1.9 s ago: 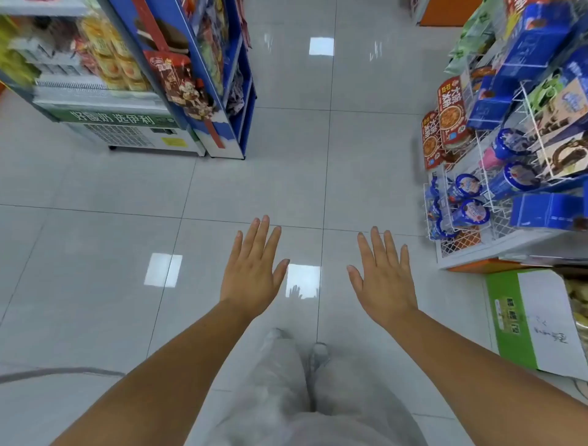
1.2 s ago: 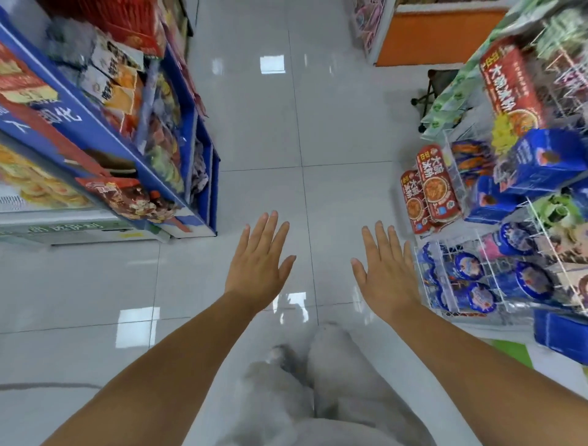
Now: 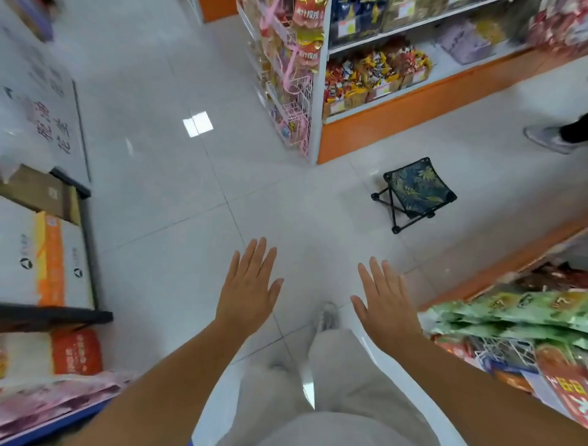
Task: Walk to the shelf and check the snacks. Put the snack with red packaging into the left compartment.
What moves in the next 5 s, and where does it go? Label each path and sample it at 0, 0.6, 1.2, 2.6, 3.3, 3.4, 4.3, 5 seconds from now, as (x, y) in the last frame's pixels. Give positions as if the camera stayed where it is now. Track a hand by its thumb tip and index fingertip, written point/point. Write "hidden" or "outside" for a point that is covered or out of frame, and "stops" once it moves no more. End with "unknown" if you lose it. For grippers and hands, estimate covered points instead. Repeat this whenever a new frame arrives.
left hand: (280, 277)/(270, 251) (330, 123)/(322, 108) (366, 52)/(355, 48) (378, 75)/(364, 80) (359, 91)/(349, 83) (363, 94)/(353, 87) (344, 85)/(330, 74) (339, 91)/(328, 77)
right hand: (357, 295)/(366, 276) (379, 133)/(387, 133) (395, 48)/(397, 54) (396, 67)/(388, 68) (366, 89)/(359, 86) (371, 89)/(363, 91) (346, 81)/(336, 69) (342, 77)/(338, 75)

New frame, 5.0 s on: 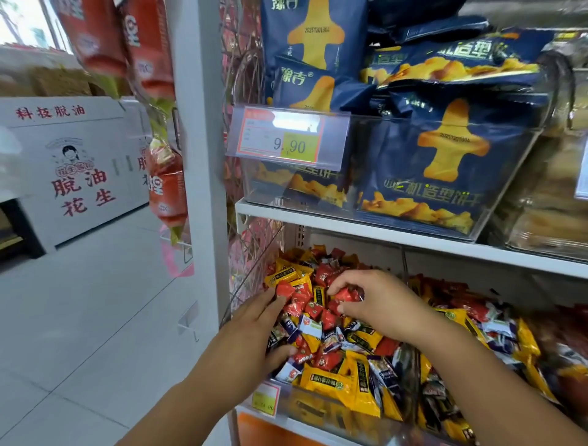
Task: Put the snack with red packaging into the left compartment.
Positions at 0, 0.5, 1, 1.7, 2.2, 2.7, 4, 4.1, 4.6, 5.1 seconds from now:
bunch of red wrapped candies: (346, 296) (333, 313) (322, 316) (349, 306) (348, 311) (358, 312) hidden hidden hidden hidden
red wrapped candy: (286, 291) (286, 291) (286, 291) (294, 295) (299, 302) (307, 307) hidden hidden hidden hidden
left hand: (298, 338)/(287, 281) (296, 346)/(278, 289) (290, 351)/(275, 294) (306, 297)/(291, 262) (307, 300)/(313, 279) (317, 309)/(318, 292) (485, 348)/(492, 292) (485, 348)/(480, 283) (301, 310)/(305, 285) (323, 276)/(323, 250)
right hand: (334, 306)/(325, 293) (324, 321)/(314, 307) (314, 323)/(300, 295) (334, 307)/(330, 288) (337, 315)/(329, 297) (343, 319)/(336, 308) (516, 339)/(497, 319) (526, 334)/(503, 318) (383, 292)/(370, 281) (342, 293)/(330, 263)

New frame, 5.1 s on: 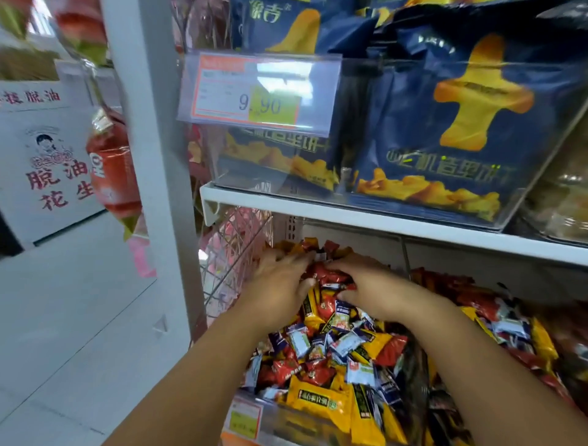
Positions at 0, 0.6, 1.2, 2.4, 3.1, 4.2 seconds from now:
bunch of red wrapped candies: (334, 277) (336, 280) (382, 276) hidden hidden hidden
bunch of red wrapped candies: (315, 271) (309, 277) (351, 299) (304, 285) (324, 301) (481, 299)
bunch of red wrapped candies: hidden hidden hidden hidden (356, 308) (528, 301)
left hand: (313, 273)/(314, 243) (316, 280)/(314, 272) (357, 301)/(346, 271) (308, 283)/(319, 283) (332, 311)/(328, 280) (494, 304)/(480, 276)
right hand: (335, 291)/(321, 258) (332, 283)/(328, 274) (381, 277)/(389, 277) (386, 274)/(362, 265) (356, 316)/(335, 288) (515, 300)/(505, 282)

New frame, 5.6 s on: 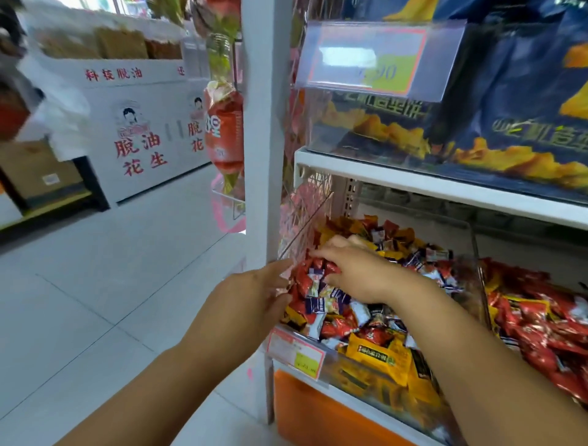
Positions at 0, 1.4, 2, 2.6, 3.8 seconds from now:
bunch of red wrapped candies: hidden (436, 292) (495, 292) outside hidden
red wrapped candy: hidden hidden (342, 254) (479, 268) hidden
left hand: (292, 285)/(297, 247) (343, 291)/(333, 282) (357, 248)/(351, 251) (506, 265)/(492, 265) (358, 347)/(345, 276)
right hand: (322, 271)/(309, 244) (422, 304)/(412, 275) (482, 299)/(476, 272) outside/(582, 299) (464, 273)/(444, 246)

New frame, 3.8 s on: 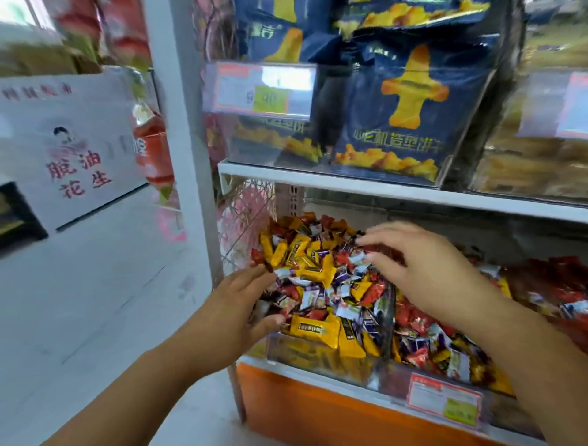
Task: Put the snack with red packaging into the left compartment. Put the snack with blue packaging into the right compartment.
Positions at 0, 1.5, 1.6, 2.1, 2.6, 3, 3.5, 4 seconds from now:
bunch of blue-white wrapped candies: hidden (344, 291) (344, 274) (334, 284) (352, 287) (336, 299) (342, 291) (339, 277)
blue-white wrapped candies: hidden (302, 295) (302, 295) (300, 289) (313, 289) (296, 284) (300, 291) (289, 274)
left hand: (287, 319)/(282, 266) (290, 312)/(290, 269) (293, 302)/(291, 262) (305, 298)/(306, 280) (336, 304)/(322, 274) (311, 285)/(314, 284) (311, 294)/(313, 290) (290, 272)/(296, 268)
right hand: (365, 248)/(352, 229) (340, 301)/(328, 287) (340, 278)/(327, 265) (323, 295)/(314, 287) (338, 298)/(328, 289) (330, 312)/(313, 297) (337, 304)/(325, 297) (335, 288)/(326, 281)

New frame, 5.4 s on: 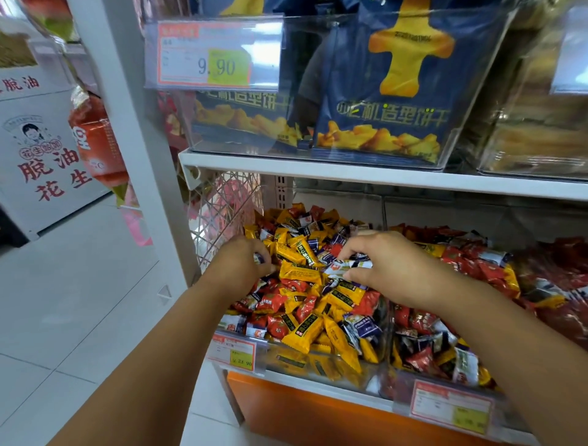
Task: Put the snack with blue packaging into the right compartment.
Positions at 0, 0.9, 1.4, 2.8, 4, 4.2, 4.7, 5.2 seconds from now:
bunch of blue-white wrapped candies: (348, 267) (350, 259) (386, 251) hidden hidden hidden hidden hidden
blue-white wrapped candies: (260, 260) (263, 258) (303, 237) hidden hidden hidden hidden hidden
red wrapped candy: hidden hidden hidden hidden (294, 275) (296, 277) (301, 282) (273, 269)
left hand: (275, 265)/(269, 263) (266, 260)/(276, 247) (294, 240)/(316, 227) (337, 291)/(338, 257) (240, 324)/(244, 286) (252, 320)/(249, 285) (272, 324)/(269, 292) (271, 313)/(271, 296)
right hand: (340, 272)/(333, 257) (340, 263)/(334, 247) (380, 252)/(374, 236) (440, 291)/(427, 280) (279, 276)/(267, 263) (263, 288)/(233, 267) (296, 286)/(281, 273) (274, 270)/(267, 258)

